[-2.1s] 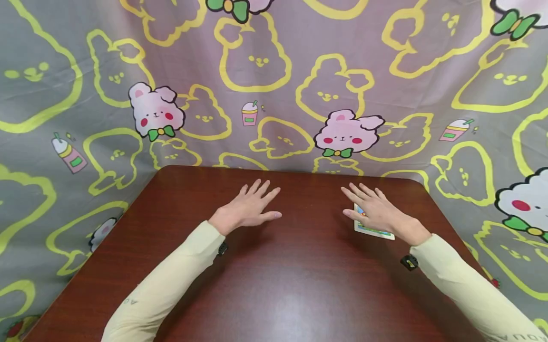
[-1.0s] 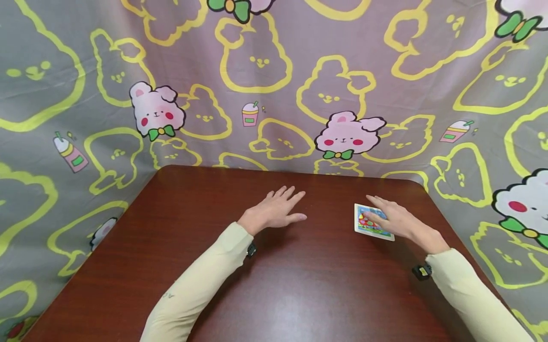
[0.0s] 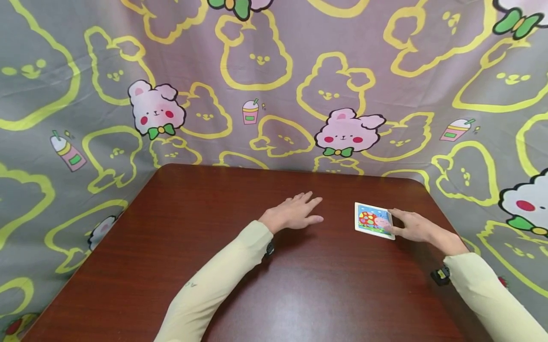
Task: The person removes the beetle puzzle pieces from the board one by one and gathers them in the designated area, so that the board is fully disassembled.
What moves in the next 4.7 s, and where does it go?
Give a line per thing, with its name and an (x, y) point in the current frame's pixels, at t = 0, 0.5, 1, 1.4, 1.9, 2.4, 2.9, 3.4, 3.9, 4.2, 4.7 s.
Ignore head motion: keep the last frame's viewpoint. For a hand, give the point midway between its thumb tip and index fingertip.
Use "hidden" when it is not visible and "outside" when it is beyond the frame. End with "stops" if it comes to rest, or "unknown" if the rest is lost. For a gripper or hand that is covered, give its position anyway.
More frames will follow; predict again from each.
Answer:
beetle puzzle board: (374, 220) (374, 222) (370, 225) (366, 225) (359, 225) (356, 226) (350, 227) (342, 226) (328, 222) (321, 221) (309, 218)
right hand: (386, 221) (387, 226) (382, 227) (378, 228) (371, 228) (366, 228) unknown

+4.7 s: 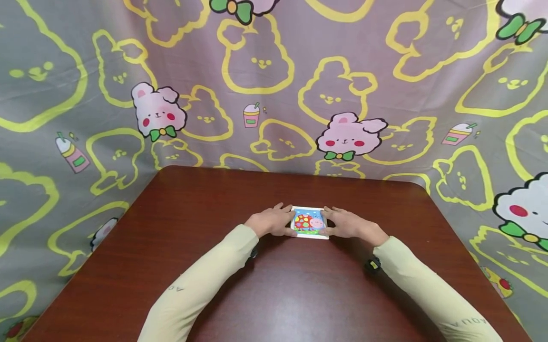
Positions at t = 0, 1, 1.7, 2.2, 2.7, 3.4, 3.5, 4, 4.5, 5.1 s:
beetle puzzle board: (309, 222) (290, 222) stops
left hand: (297, 223) (277, 223) stops
right hand: (320, 222) (301, 221) (300, 222) (293, 217) (285, 213) (279, 217) stops

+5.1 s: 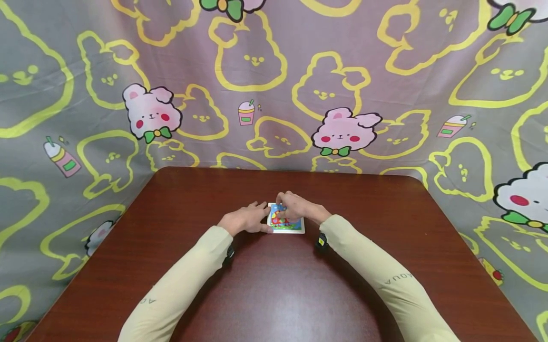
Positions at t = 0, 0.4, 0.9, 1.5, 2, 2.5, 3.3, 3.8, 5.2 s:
blue and red corner puzzle piece: (277, 208) (278, 207) (276, 207) (278, 205) (287, 203) (301, 204) (323, 205) (327, 211) (328, 215)
right hand: (277, 211) (277, 210) (276, 208) (279, 206) (288, 204) (301, 204) (323, 205) (328, 210) (307, 203)

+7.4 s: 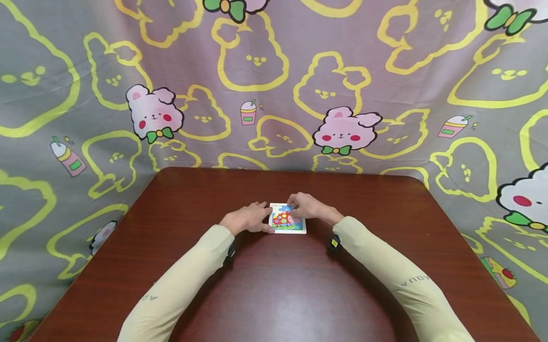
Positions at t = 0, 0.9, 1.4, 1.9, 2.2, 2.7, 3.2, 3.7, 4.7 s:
blue edge puzzle piece: (287, 208) (286, 206) (286, 208) (285, 207) (286, 206) (297, 206) (312, 207) (329, 205) (344, 210)
right hand: (289, 211) (288, 207) (286, 210) (287, 209) (286, 207) (299, 207) (315, 208) (332, 206) (345, 212)

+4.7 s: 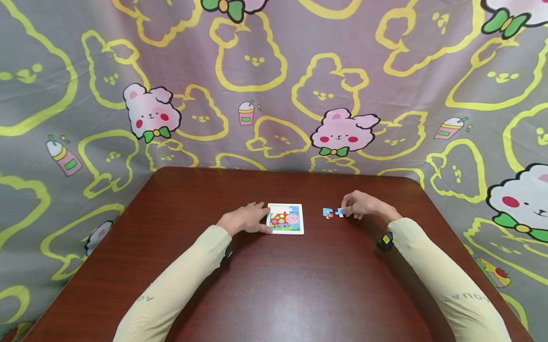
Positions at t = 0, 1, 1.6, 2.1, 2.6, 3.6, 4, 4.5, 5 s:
right hand: (343, 213) (329, 204) (311, 204) (301, 210) (296, 212) (295, 211) stops

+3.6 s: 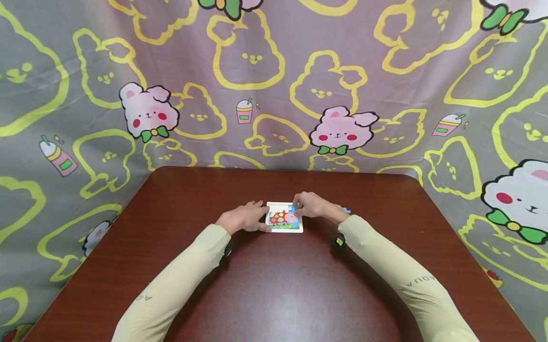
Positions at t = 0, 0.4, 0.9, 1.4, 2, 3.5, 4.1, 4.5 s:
blue corner puzzle piece: (293, 208) (293, 207) (293, 207) (292, 206) (292, 204) (338, 201) (350, 204) (355, 209)
right hand: (294, 210) (294, 209) (294, 208) (292, 207) (291, 205) (338, 203) (350, 205) (355, 208)

